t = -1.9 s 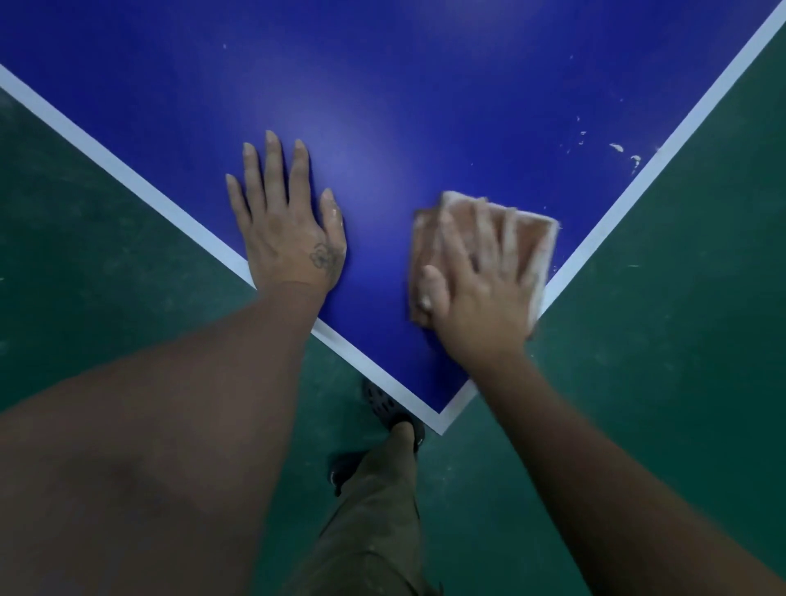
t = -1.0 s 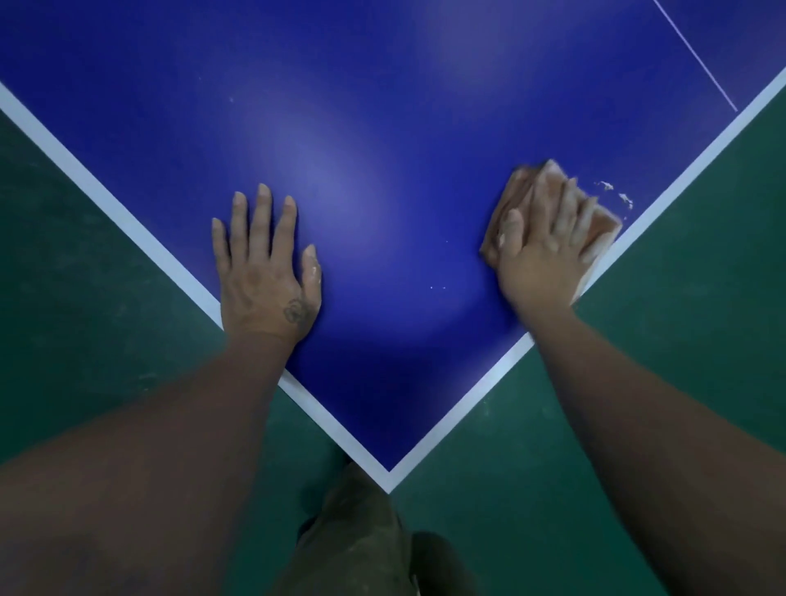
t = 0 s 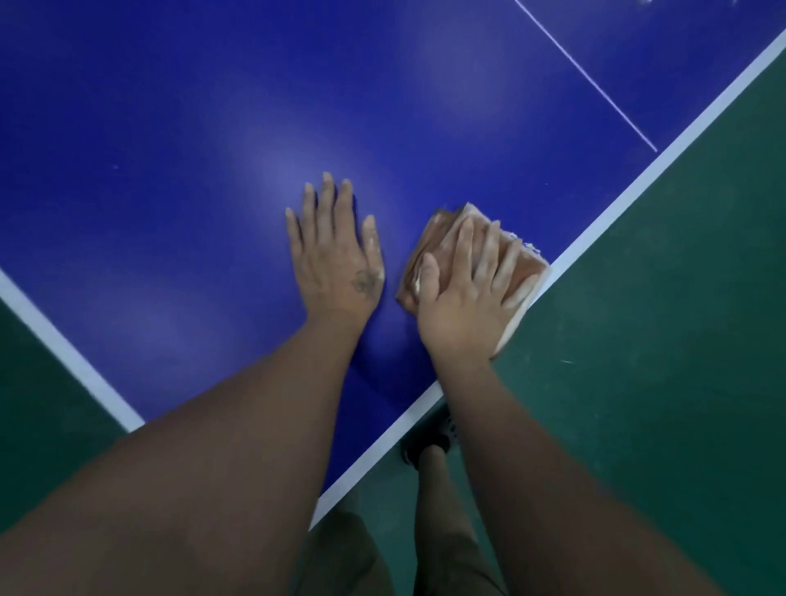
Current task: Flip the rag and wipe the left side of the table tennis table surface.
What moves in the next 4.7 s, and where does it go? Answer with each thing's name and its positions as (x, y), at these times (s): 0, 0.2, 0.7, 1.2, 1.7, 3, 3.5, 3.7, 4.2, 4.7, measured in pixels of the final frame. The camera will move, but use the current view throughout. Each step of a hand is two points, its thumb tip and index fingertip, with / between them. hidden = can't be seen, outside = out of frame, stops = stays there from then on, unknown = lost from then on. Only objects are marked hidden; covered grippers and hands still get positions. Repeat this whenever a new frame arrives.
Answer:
folded brown rag: (473, 278) (542, 193) (485, 228) (512, 187) (634, 58) (667, 100) (673, 4) (675, 56) outside (646, 3)
left hand: (363, 213)/(335, 181) (402, 204)/(368, 167) (385, 207)/(366, 171) (388, 205)/(363, 171) (390, 210)/(364, 174) (517, 119)/(488, 81) (520, 110)/(488, 81) (549, 85)/(499, 77) (549, 87)/(502, 75) (543, 93)/(502, 76)
right hand: (435, 260)/(475, 227) (507, 177)/(540, 146) (442, 222)/(458, 180) (475, 184)/(493, 140) (604, 45)/(621, 20) (632, 110)/(646, 73) (641, 15)/outside (645, 75)/(638, 29) outside (618, 25)/outside

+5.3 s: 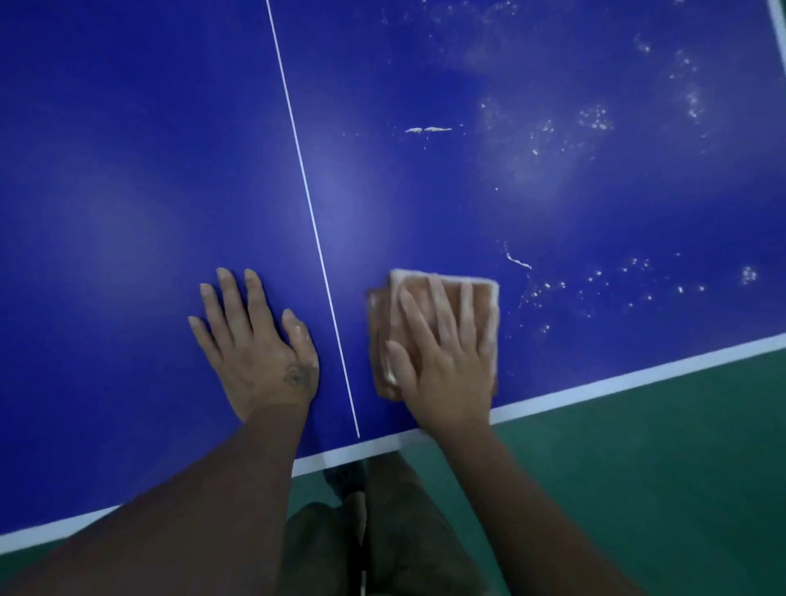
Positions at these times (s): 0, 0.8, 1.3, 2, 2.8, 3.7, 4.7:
folded brown rag: (435, 337) (490, 170) (549, 337) (563, 187) (613, 184) (641, 236) (693, 251)
left hand: (279, 312)/(235, 276) (280, 312)/(236, 275) (308, 310)/(272, 274) (415, 316)/(373, 279) (415, 316)/(374, 279) (417, 316)/(375, 278) (553, 280)/(523, 238)
right hand: (400, 340)/(416, 291) (452, 167)/(470, 127) (512, 342)/(525, 295) (529, 189)/(541, 145) (581, 187)/(598, 142) (612, 238)/(628, 192) (657, 259)/(669, 211)

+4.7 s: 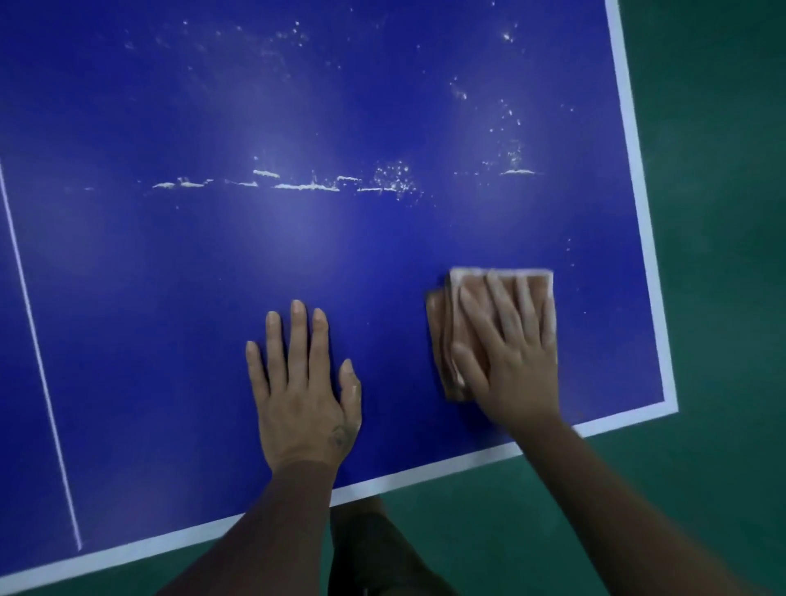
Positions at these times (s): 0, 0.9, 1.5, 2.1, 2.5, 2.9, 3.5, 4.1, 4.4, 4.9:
folded brown rag: (494, 334) (571, 258) (573, 259) (563, 264) (535, 370) (592, 239) (488, 290) (556, 273) (592, 386) (484, 305)
left hand: (338, 362)/(304, 314) (336, 358)/(303, 310) (321, 360)/(290, 325) (385, 380)/(334, 364) (384, 384)/(337, 364) (384, 382)/(341, 363) (384, 382)/(339, 362) (386, 386)/(341, 367) (419, 411)/(369, 401) (421, 419)/(374, 415)
right hand: (461, 338)/(475, 286) (541, 261)/(552, 211) (542, 265)/(553, 215) (532, 277)/(533, 227) (516, 397)/(487, 364) (562, 259)/(554, 211) (467, 321)/(439, 279) (531, 297)/(509, 253) (573, 412)/(543, 383) (471, 341)/(434, 302)

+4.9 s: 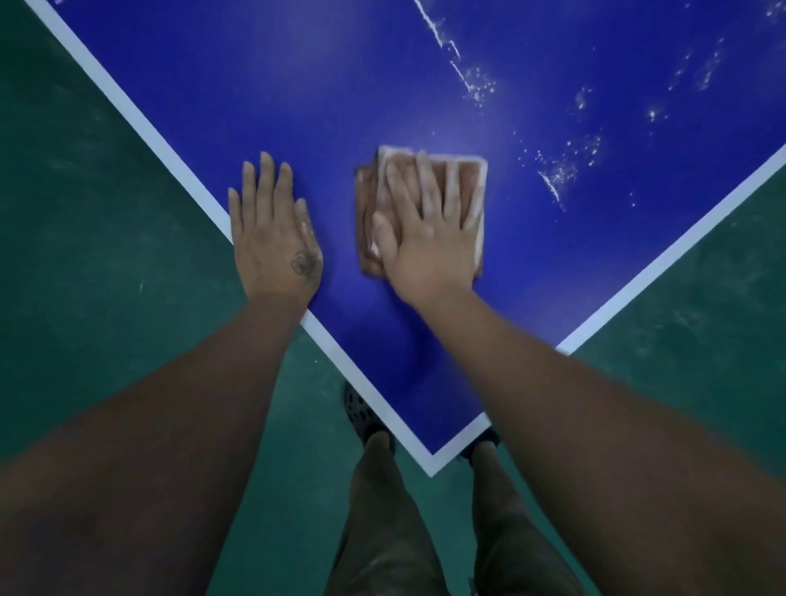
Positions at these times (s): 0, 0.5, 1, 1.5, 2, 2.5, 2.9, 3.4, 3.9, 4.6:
folded brown rag: (421, 214) (562, 221) (597, 267) (594, 208) (554, 145) (462, 142) (527, 157) (446, 98) (411, 123) (393, 54)
left hand: (291, 197)/(274, 165) (428, 284)/(371, 265) (428, 285)/(374, 265) (426, 288)/(374, 267) (423, 291)/(371, 269) (420, 293)/(372, 271) (418, 294)/(372, 269) (419, 297)/(373, 272) (420, 295)/(373, 269) (374, 152)/(333, 130)
right hand: (383, 216)/(398, 166) (527, 222)/(542, 173) (563, 274)/(572, 225) (560, 214)/(576, 162) (524, 156)/(532, 106) (430, 160)/(425, 107) (501, 174)/(502, 124) (420, 121)/(403, 74) (381, 154)/(363, 104) (364, 85)/(349, 31)

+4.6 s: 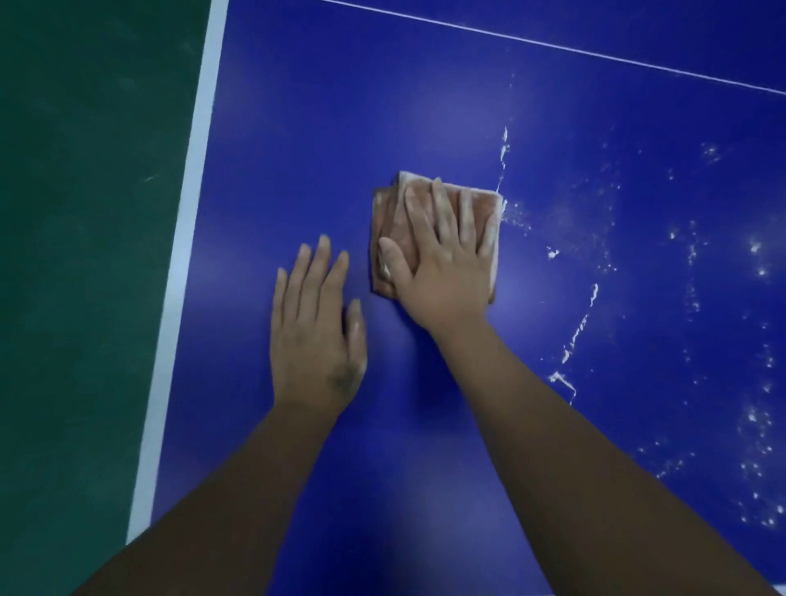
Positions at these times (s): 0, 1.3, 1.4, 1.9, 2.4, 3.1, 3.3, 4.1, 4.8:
folded brown rag: (436, 240) (459, 117) (501, 100) (546, 119) (657, 127) (585, 138) (629, 181) (539, 264) (554, 327)
left hand: (346, 298)/(331, 254) (368, 257)/(335, 214) (368, 257)/(335, 214) (367, 257)/(335, 215) (367, 257)/(335, 213) (369, 252)/(340, 210) (370, 251)/(341, 208) (408, 371)/(379, 326) (408, 367)/(380, 323)
right hand: (393, 241)/(419, 194) (418, 117)/(435, 72) (462, 96)/(482, 57) (512, 109)/(538, 74) (629, 101)/(663, 89) (549, 138)/(568, 99) (604, 167)/(626, 137) (503, 269)/(512, 223) (519, 330)/(528, 282)

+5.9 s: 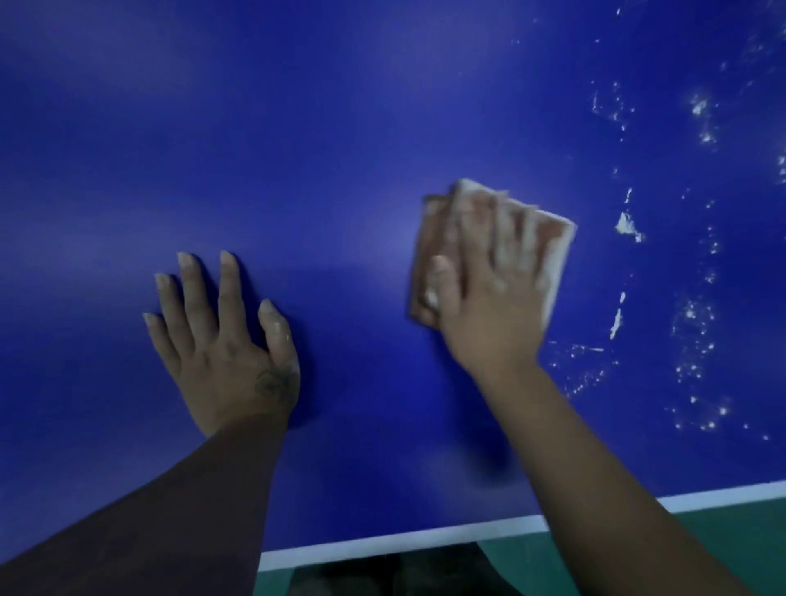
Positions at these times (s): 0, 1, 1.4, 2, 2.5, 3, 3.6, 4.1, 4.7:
folded brown rag: (490, 262) (514, 435) (428, 438) (556, 442) (669, 449) (640, 391) (646, 338) (580, 312) (562, 268)
left hand: (257, 304)/(210, 257) (258, 310)/(210, 261) (255, 309)/(206, 260) (402, 377)/(388, 335) (460, 365)/(424, 317) stops
right hand: (450, 256)/(478, 202) (482, 426)/(497, 370) (390, 429)/(411, 372) (517, 434)/(535, 378) (628, 444)/(644, 389) (596, 393)/(611, 339) (607, 340)/(621, 287) (542, 326)/(542, 270) (523, 278)/(527, 221)

